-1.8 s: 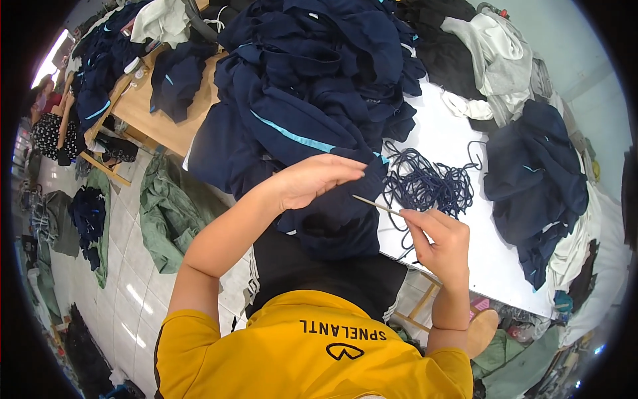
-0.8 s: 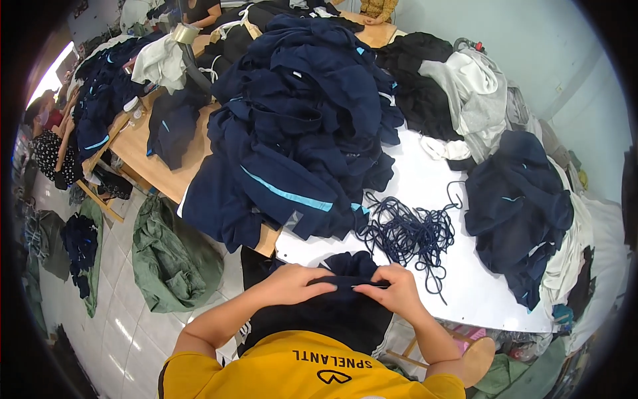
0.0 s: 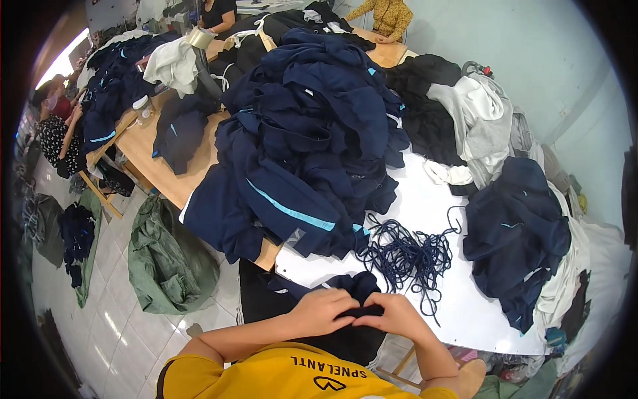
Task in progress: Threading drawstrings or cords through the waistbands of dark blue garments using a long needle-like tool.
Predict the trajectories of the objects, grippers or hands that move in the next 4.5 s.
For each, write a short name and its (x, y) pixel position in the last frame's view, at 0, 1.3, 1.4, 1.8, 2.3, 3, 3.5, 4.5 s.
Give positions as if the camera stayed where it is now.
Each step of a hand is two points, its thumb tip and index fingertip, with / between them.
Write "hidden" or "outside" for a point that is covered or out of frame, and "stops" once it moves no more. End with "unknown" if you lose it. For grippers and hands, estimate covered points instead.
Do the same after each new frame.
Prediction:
navy blue shorts with white marks: (349, 291) (329, 272) (321, 269) (303, 281) (317, 287) (349, 293) (336, 282) (297, 222)
left hand: (352, 320)/(356, 307) (331, 284)/(335, 274) (331, 294)/(333, 287) (354, 321)/(350, 314) (274, 266)/(273, 265) (334, 302)/(329, 292) (316, 258)/(311, 252) (253, 141)/(251, 133)
right hand: (356, 323)/(367, 309) (385, 292)/(392, 297) (378, 292)/(383, 293) (345, 304)/(347, 282) (372, 295)/(374, 297) (398, 283)/(402, 278) (374, 286)/(373, 253) (342, 270)/(354, 256)

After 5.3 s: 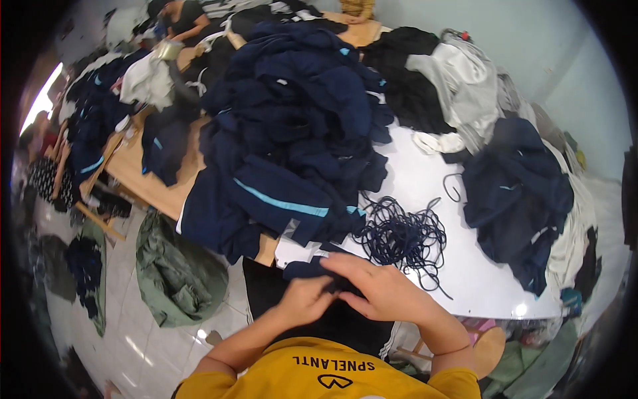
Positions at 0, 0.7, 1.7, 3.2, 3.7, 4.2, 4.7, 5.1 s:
navy blue shorts with white marks: (319, 273) (281, 233) (318, 285) (304, 287) (296, 280) (289, 272) (316, 274) (318, 284)
left hand: (339, 296)/(332, 288) (358, 236)/(360, 232) (317, 317)/(316, 303) (323, 334)/(325, 327) (322, 323)/(322, 312) (233, 251)/(233, 248) (317, 305)/(312, 291) (307, 319)/(309, 313)
right hand: (345, 295)/(328, 259) (368, 254)/(376, 222) (385, 301)/(387, 296) (380, 315)/(390, 308) (350, 316)/(358, 305) (361, 288)/(362, 243) (349, 292)/(350, 281) (365, 297)/(381, 289)

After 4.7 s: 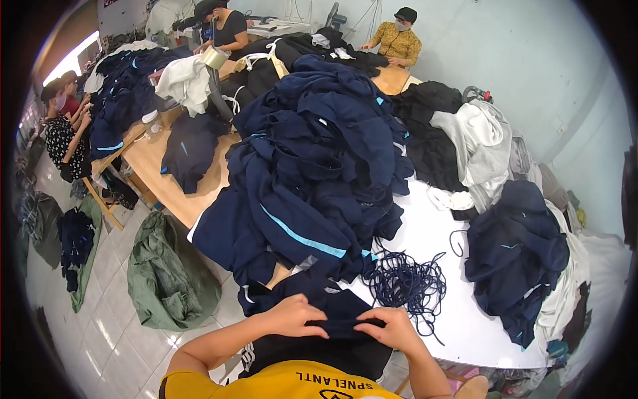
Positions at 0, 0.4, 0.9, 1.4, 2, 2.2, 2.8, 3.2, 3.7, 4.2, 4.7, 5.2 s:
navy blue shorts with white marks: (329, 307) (330, 317) (318, 311) (324, 292) (371, 307) (390, 315) (384, 336) (375, 324) (360, 306) (358, 303) (352, 327) (350, 325)
left hand: (325, 336)/(321, 323) (314, 348)/(315, 343) (327, 355)/(322, 348) (265, 261)/(255, 260) (432, 280)/(441, 278) (410, 275)/(418, 263) (359, 323)/(362, 320) (362, 348)/(343, 328) (354, 349)/(354, 338) (325, 295)/(332, 278) (311, 363)/(309, 353) (326, 364)/(307, 349)
right hand: (359, 328)/(361, 318) (373, 334)/(388, 329) (331, 369)/(322, 322) (393, 304)/(414, 267) (425, 301)/(442, 281) (439, 312)/(441, 304) (436, 338)/(441, 339) (406, 347)/(417, 343) (360, 359)/(366, 326) (389, 333)/(392, 325) (383, 356)/(385, 352) (381, 345)/(394, 347)

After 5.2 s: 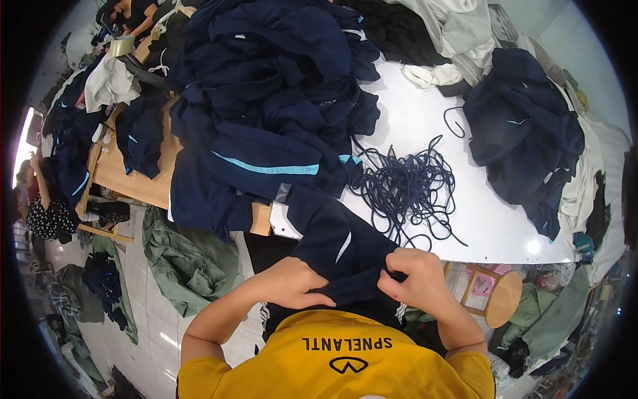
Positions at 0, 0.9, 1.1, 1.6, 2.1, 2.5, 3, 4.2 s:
navy blue shorts with white marks: (344, 254) (334, 228) (341, 218) (338, 226) (273, 190) (339, 232) (326, 237) (324, 234)
left hand: (331, 306)/(308, 293) (356, 270)/(345, 269) (300, 232)/(290, 229) (327, 269)/(319, 270) (208, 159)/(192, 161) (382, 217)/(368, 199) (375, 266)/(368, 255) (370, 259)/(373, 247)
right hand: (385, 273)/(401, 273) (344, 280)/(358, 213) (402, 227)/(394, 194) (385, 197)/(379, 167) (404, 252)/(423, 170) (418, 217)/(414, 205) (392, 256)/(399, 230) (371, 267)/(369, 239)

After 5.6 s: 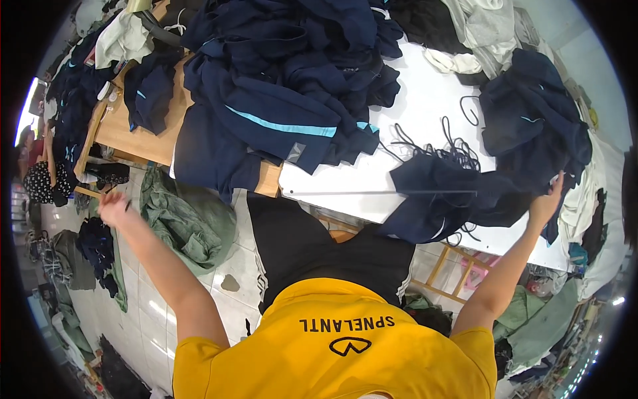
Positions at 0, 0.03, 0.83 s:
navy blue shorts with white marks: (459, 198) (458, 195) (364, 217)
long metal threading needle: (116, 199) (120, 191) (289, 138)
navy drawstring cord: (319, 193) (309, 186) (364, 159)
left hand: (97, 200)/(100, 195) (102, 193)/(105, 187) (257, 122)/(259, 116)
right hand: (538, 179)/(558, 171) (535, 178)/(553, 169) (361, 191)/(351, 175)

